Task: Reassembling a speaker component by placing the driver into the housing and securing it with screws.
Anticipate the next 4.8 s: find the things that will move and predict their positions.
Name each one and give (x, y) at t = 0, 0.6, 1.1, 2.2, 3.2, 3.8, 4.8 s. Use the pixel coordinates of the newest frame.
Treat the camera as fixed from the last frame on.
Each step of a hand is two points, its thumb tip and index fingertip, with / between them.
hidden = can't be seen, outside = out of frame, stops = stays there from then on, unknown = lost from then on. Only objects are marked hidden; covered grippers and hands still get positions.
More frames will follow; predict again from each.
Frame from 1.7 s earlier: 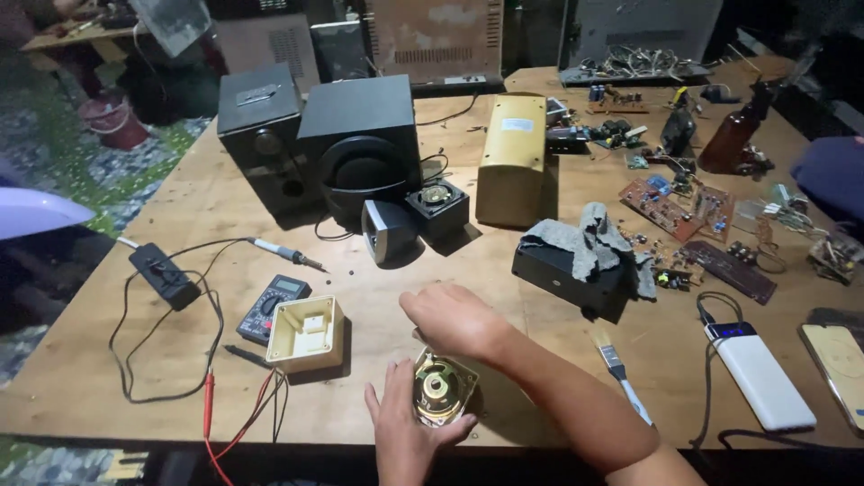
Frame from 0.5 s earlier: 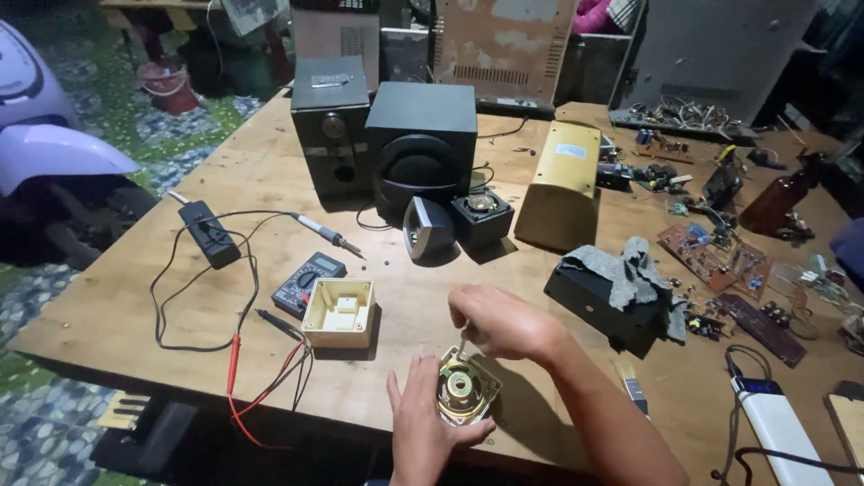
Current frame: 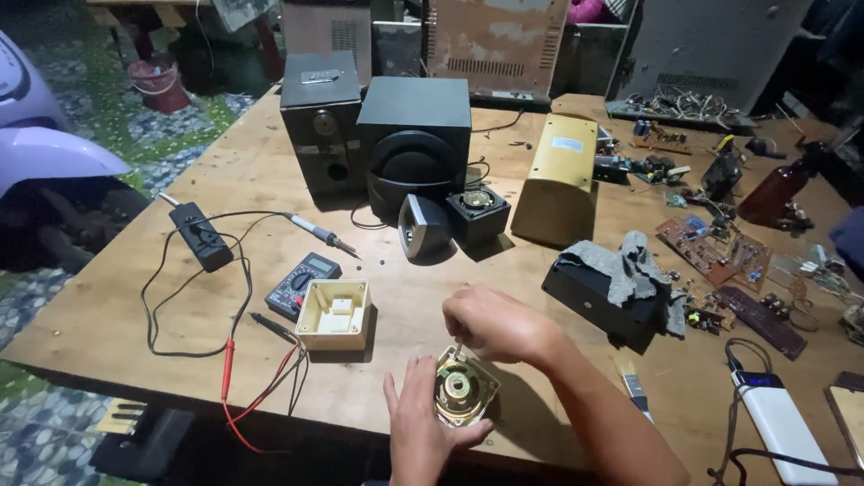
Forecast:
speaker driver in cream square frame: (460, 389) (462, 392) (459, 397) (460, 414) (462, 416) stops
clear-handled tester screwdriver: (456, 347) (456, 348) (455, 348) hidden (465, 374) hidden hidden
left hand: (485, 431)/(434, 363) (486, 436)/(435, 365) (486, 437)/(434, 368) (491, 456)/(438, 382) (493, 456)/(440, 382) stops
right hand: (473, 341)/(464, 332) (469, 343)/(465, 331) (475, 354)/(463, 337) (464, 349)/(466, 343) (468, 356)/(468, 347) (460, 356)/(464, 347) (465, 366)/(459, 350)

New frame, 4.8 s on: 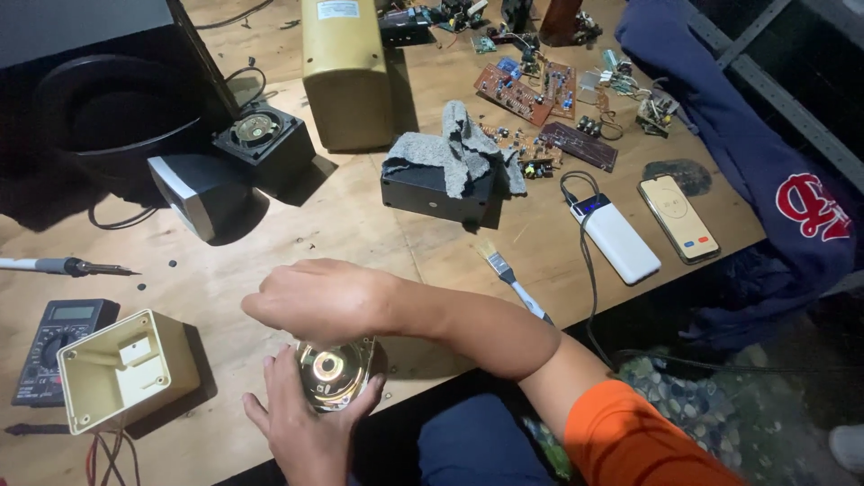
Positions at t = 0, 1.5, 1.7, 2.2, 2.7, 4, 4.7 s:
clear-handled tester screwdriver: hidden hidden hidden hidden hidden (241, 275) (229, 392)
left hand: (380, 383)/(297, 347) (381, 385)/(302, 352) (382, 388)/(302, 353) (380, 389)/(302, 354) (379, 388)/(299, 354) (370, 385)/(270, 363) (377, 417)/(282, 391)
right hand: (299, 324)/(282, 312) (279, 330)/(264, 317) (276, 333)/(268, 316) (284, 332)/(271, 320) (273, 326)/(280, 322) (293, 252)/(305, 233) (318, 367)/(298, 340)

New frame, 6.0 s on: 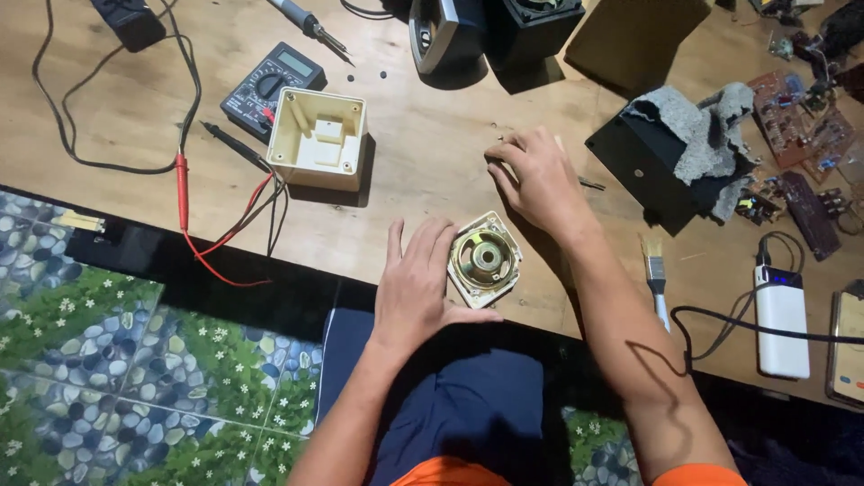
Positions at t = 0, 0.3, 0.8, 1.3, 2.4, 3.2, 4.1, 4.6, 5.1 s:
speaker driver in cream square frame: (485, 258) (484, 256) (480, 254) (479, 250) (448, 249) (460, 249) (454, 244) stops
small metal screw: hidden hidden (493, 164) (498, 174) (481, 199) (456, 211) (449, 207) (451, 203) (452, 201)
left hand: (504, 314)/(455, 226) (499, 300)/(451, 226) (500, 299)/(439, 220) (499, 290)/(441, 226) (481, 291)/(400, 225) (492, 293)/(414, 225) (488, 286)/(406, 220) (486, 286)/(412, 218) (488, 284)/(413, 217)
right hand: (494, 168)/(491, 156) (496, 165)/(494, 159) (498, 170)/(496, 163) (507, 184)/(504, 173) (493, 204)/(490, 197) (468, 216)/(464, 209) (460, 210)/(467, 209) (460, 207)/(464, 207) (463, 205)/(461, 199)

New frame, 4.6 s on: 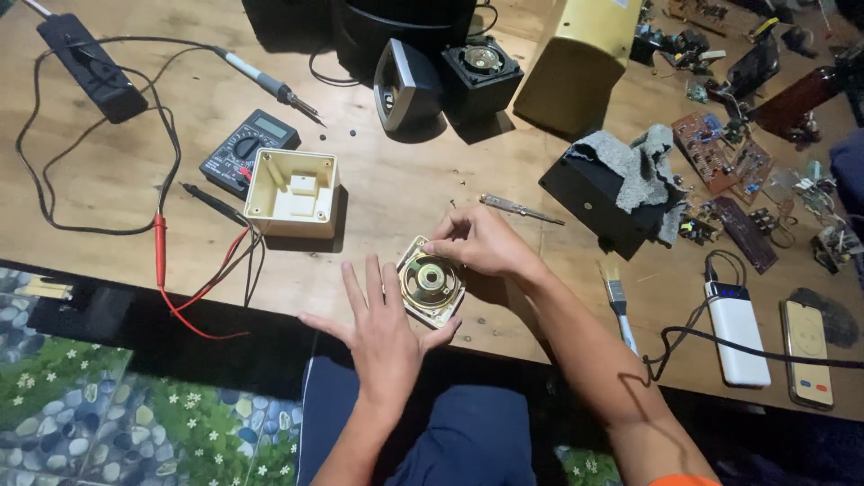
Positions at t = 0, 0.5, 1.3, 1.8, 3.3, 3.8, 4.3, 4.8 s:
clear-handled tester screwdriver: (518, 209) (518, 209) (518, 209) (518, 209) (497, 201) (490, 200) (481, 188) (456, 204)
right hand: (431, 250)/(435, 250) (434, 248)/(431, 243) (435, 249)/(434, 244) (434, 249)/(437, 247) (475, 217)/(484, 189) (493, 201)/(497, 196) (486, 178)/(493, 143) (458, 212)/(465, 161)

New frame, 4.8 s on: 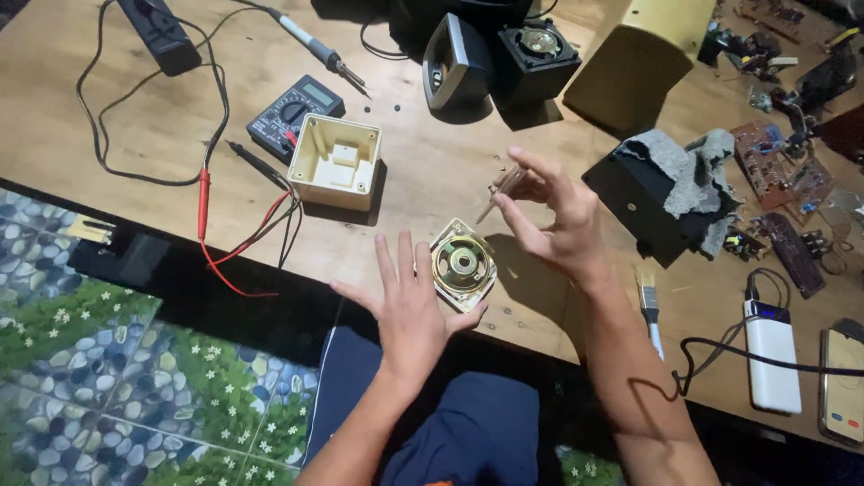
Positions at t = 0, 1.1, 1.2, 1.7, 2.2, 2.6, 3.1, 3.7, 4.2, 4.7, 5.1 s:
clear-handled tester screwdriver: (499, 193) (485, 208) (486, 208) (489, 208) (482, 208) (476, 205) (477, 201) (477, 208) (478, 203) (477, 206) (470, 195)
right hand: (500, 201)/(515, 149) (480, 214)/(492, 173) (479, 215)/(493, 173) (484, 214)/(496, 195) (472, 214)/(486, 197) (477, 211)/(480, 190) (478, 211)/(478, 190) (488, 216)/(479, 195) (483, 216)/(482, 193) (479, 215)/(483, 195) (460, 212)/(467, 193)

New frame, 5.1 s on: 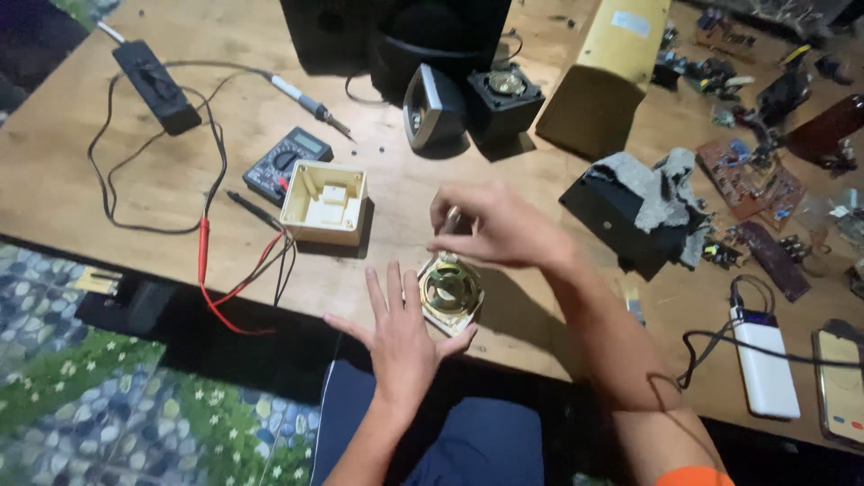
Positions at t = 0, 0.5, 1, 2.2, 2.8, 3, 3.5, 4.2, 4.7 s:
speaker driver in cream square frame: (450, 293) (448, 289) (454, 294) (467, 280) stops
clear-handled tester screwdriver: (448, 227) (495, 217) (462, 272) (492, 225) (486, 230) (484, 231) (480, 232) (463, 239) (473, 238)
left hand: (477, 332)/(406, 270) (487, 342)/(405, 268) (471, 351)/(411, 280) (480, 330)/(439, 251) stops
right hand: (441, 243)/(446, 225) (500, 234)/(477, 225) (479, 298)/(444, 262) (488, 208)/(486, 213) (479, 217)/(480, 215) (477, 218)/(478, 216) (475, 221)/(478, 206) (467, 232)/(467, 224) (483, 232)/(485, 224)

